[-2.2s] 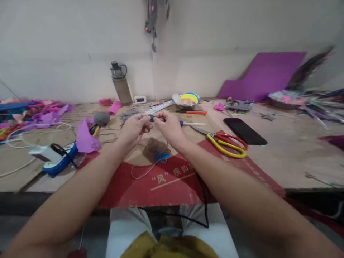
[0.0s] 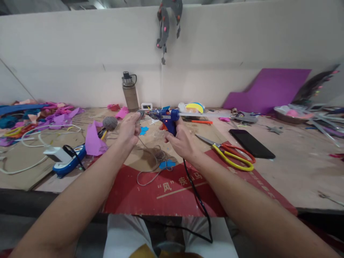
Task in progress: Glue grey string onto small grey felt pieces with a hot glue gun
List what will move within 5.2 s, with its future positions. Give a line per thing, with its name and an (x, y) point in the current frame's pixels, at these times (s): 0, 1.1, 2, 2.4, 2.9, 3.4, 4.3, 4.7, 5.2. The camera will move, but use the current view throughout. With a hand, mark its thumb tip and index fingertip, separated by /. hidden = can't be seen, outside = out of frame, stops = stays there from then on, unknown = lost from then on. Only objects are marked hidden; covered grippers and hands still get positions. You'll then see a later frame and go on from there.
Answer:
blue hot glue gun: (169, 118) (168, 119) (180, 127) (185, 131) hidden hidden hidden hidden hidden
small grey felt piece: (141, 114) (145, 116) (150, 115) (156, 119) (157, 120) (159, 122) (162, 127) (164, 126) (160, 123)
left hand: (140, 113)/(140, 117) (143, 114)/(144, 117) (148, 116)/(148, 115) (154, 120)/(152, 120) (157, 120)/(153, 121) (159, 121)/(158, 121) (163, 126)/(161, 129) (165, 126)/(163, 127) (160, 123)/(159, 123)

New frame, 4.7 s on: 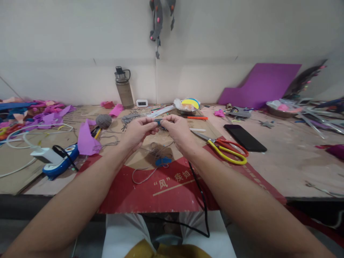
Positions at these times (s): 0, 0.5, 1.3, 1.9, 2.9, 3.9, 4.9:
small grey felt piece: (159, 123) (155, 120) (159, 125) (159, 126) (155, 126) (158, 122) (150, 117)
left hand: (159, 123)/(158, 124) (155, 120)/(154, 120) (152, 120)/(156, 124) (159, 126)/(157, 130) (155, 125)/(154, 125) (159, 122)/(157, 122) (150, 117)/(150, 119)
right hand: (161, 121)/(162, 122) (159, 121)/(163, 120) (162, 124)/(164, 126) (161, 126)/(164, 129) (159, 127)/(161, 129) (161, 125)/(164, 126) (156, 127)/(156, 132)

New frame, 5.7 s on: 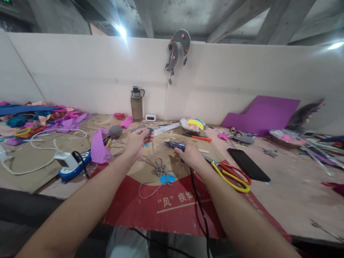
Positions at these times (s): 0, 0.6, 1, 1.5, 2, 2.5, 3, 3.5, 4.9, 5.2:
blue hot glue gun: (177, 146) (186, 131) (171, 137) (170, 138) (170, 139) (170, 139) (171, 139) (180, 143) (192, 150) (192, 150)
small grey felt piece: (150, 130) (149, 130) (149, 132) (151, 133) (152, 134) (152, 133) (152, 134) (153, 133) (164, 137) (165, 138)
left hand: (150, 129)/(150, 131) (149, 130)/(148, 132) (149, 131)/(148, 133) (151, 132)/(151, 133) (153, 133)/(152, 136) (152, 133)/(152, 136) (152, 133)/(151, 135) (153, 133)/(151, 134) (165, 138)/(163, 138) (166, 138)/(164, 140)
right hand: (177, 148)/(179, 147) (181, 141)/(182, 134) (169, 145)/(168, 142) (167, 146)/(168, 140) (167, 147)/(168, 139) (168, 147)/(168, 139) (169, 147)/(169, 141) (179, 148)/(179, 151) (167, 138)/(168, 140) (168, 138)/(170, 140)

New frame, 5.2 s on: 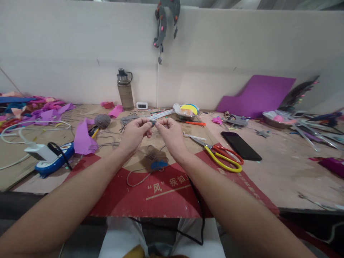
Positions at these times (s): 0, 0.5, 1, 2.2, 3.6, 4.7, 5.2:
blue hot glue gun: (183, 134) (183, 134) (183, 134) (183, 134) (183, 134) (171, 134) (168, 114)
small grey felt piece: (153, 123) (157, 127) (156, 132) (156, 135) (154, 126) (138, 115) (138, 116)
left hand: (154, 123)/(152, 125) (155, 126)/(155, 126) (157, 131)/(155, 134) (156, 135)/(156, 135) (155, 126)/(152, 127) (138, 114)/(136, 117) (138, 115)/(136, 118)
right hand: (156, 123)/(158, 125) (161, 126)/(161, 128) (158, 131)/(159, 134) (158, 133)/(158, 136) (156, 127)/(158, 129) (173, 141)/(175, 142) (165, 129)/(165, 120)

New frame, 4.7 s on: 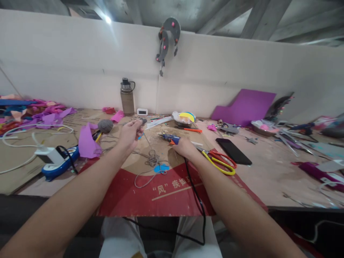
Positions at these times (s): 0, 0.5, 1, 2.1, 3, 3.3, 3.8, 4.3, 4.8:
blue hot glue gun: (173, 139) (172, 121) (168, 125) (168, 126) (168, 126) (169, 126) (173, 124) (174, 133) (183, 138)
small grey felt piece: (144, 121) (144, 122) (145, 122) (145, 123) (144, 123) (144, 124) (146, 124) (150, 124) (154, 127)
left hand: (144, 121)/(142, 123) (143, 121)/(142, 124) (144, 122)/(143, 124) (145, 122)/(144, 125) (144, 122)/(142, 124) (145, 122)/(143, 125) (146, 123)/(144, 126) (148, 125)/(147, 125) (152, 125)/(151, 126)
right hand: (174, 146)/(176, 147) (168, 134)/(169, 126) (167, 137)/(164, 128) (166, 136)/(163, 126) (166, 136)/(163, 124) (166, 137)/(163, 126) (169, 134)/(168, 128) (172, 135)/(179, 136) (154, 129)/(160, 126)

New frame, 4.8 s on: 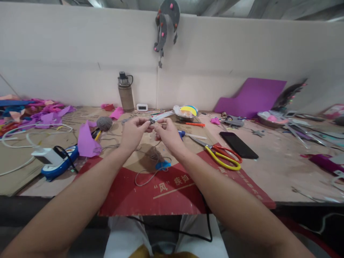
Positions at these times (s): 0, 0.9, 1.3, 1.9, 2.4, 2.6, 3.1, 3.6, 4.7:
small grey felt piece: (152, 123) (152, 124) (153, 123) (153, 123) (157, 126) (158, 128) (157, 130) stops
left hand: (151, 121)/(150, 122) (152, 124)/(151, 126) (151, 123)/(151, 125) (152, 123)/(152, 125) (157, 125)/(156, 126) (158, 127)/(157, 128) (157, 128)/(155, 132) (156, 132)/(154, 135) (155, 134)/(154, 134)
right hand: (153, 125)/(159, 121) (156, 128)/(155, 130) (154, 127)/(155, 129) (155, 124)/(159, 129) (160, 126)/(163, 129) (159, 127)/(162, 130) (158, 129)/(161, 131) (157, 132)/(160, 134) (159, 130)/(160, 133)

